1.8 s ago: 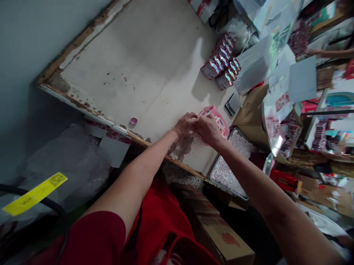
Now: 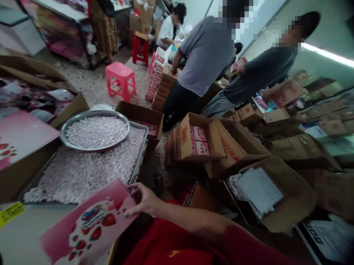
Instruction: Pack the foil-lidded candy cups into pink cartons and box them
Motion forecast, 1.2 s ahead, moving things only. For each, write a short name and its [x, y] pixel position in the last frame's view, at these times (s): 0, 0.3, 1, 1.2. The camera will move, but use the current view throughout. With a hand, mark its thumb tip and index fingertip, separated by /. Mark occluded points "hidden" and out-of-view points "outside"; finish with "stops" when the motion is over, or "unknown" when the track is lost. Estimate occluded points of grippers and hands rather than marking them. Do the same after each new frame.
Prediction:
pink strawberry carton: [91, 225] [163, 161] [164, 111] [151, 106]
right hand: [122, 224]/[127, 190] [179, 164]/[177, 153] [171, 112]/[172, 115] [157, 109]/[159, 111]

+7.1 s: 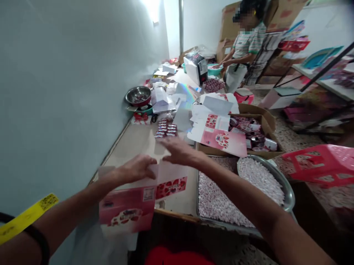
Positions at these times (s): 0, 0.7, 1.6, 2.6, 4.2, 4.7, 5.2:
pink strawberry carton: [141, 197] [143, 194] [144, 192] [145, 194] [161, 194] [146, 177] [135, 145]
left hand: [154, 173]/[153, 172] [153, 192]/[153, 196] [126, 192]/[130, 186] [124, 196]/[126, 194] [139, 177]/[138, 184] [132, 165]/[141, 162] [121, 158]/[124, 157]
right hand: [162, 153]/[159, 142] [132, 174]/[129, 175] [150, 200]/[148, 192] [148, 188]/[147, 177] unknown

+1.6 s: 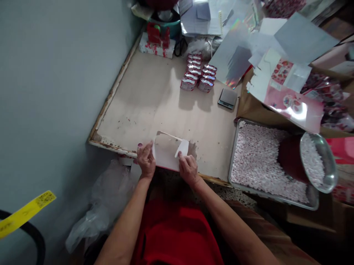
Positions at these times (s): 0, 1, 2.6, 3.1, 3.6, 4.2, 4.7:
pink strawberry carton: [169, 152] [171, 153] [222, 166] [212, 145] [160, 87] [159, 96] [158, 98]
left hand: [150, 150]/[152, 143] [149, 154]/[148, 151] [185, 139]/[184, 148] [191, 119]/[191, 115] [144, 103]/[149, 101] [164, 104]/[170, 104] [190, 88]/[192, 79]
right hand: [180, 162]/[176, 153] [175, 148]/[172, 135] unknown

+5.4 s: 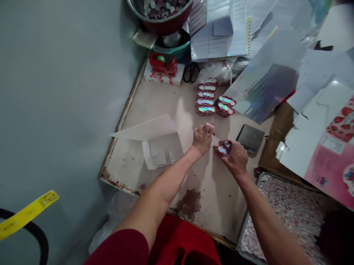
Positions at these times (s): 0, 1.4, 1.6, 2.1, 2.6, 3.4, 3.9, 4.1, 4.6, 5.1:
pink strawberry carton: [160, 147] [160, 147] [160, 147] [160, 147] [160, 147] [160, 147] [160, 147] [160, 147] [160, 145] [210, 191]
stack of foil-lidded candy cups: [207, 132] [150, 141] stops
stack of foil-lidded candy cups: [224, 149] [167, 137] stops
stack of foil-lidded candy cups: [206, 107] [206, 107] [207, 106] [211, 109] [155, 157] [161, 160] [159, 152] [158, 153] [200, 195] [200, 195]
stack of foil-lidded candy cups: [226, 106] [226, 106] [220, 105] [224, 114] [180, 159] [174, 156] [175, 148] [175, 148] [215, 200] [215, 200]
left hand: [210, 136]/[212, 125] [195, 128]/[196, 119] [208, 113]/[203, 98] [210, 115]/[213, 104] [162, 162]/[155, 148] [158, 164]/[157, 152] [160, 159]/[158, 147] [159, 164]/[154, 151] [143, 143]/[144, 136] [194, 179]/[193, 165]
right hand: [220, 148]/[228, 142] [215, 118]/[223, 100] [220, 111]/[224, 95] [219, 118]/[229, 107] [174, 166]/[183, 145] [167, 162]/[167, 147] [170, 157]/[166, 145] [169, 156]/[166, 144] [176, 146]/[179, 135] [226, 208]/[235, 195]

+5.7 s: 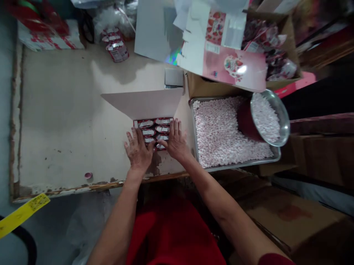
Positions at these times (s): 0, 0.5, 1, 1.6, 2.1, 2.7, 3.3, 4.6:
pink strawberry carton: [155, 131] [151, 130] [157, 143] [152, 137] stops
right hand: [158, 138]/[170, 122] [169, 125]/[171, 110] [165, 153]/[162, 130] [153, 152]/[143, 133] [153, 150]/[146, 132] [152, 153]/[148, 134] [139, 158]/[130, 152] [167, 151]/[158, 139]

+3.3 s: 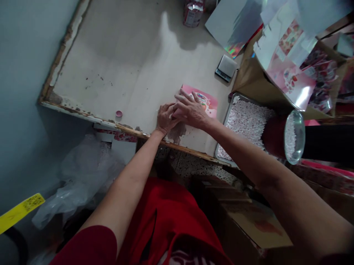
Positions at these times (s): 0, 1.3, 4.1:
pink strawberry carton: [197, 105] [196, 107] [278, 205]
left hand: [184, 117]/[178, 107] [182, 117]/[178, 103] [333, 248]/[312, 223]
right hand: [178, 116]/[173, 107] [201, 123]/[199, 109] outside/[300, 257]

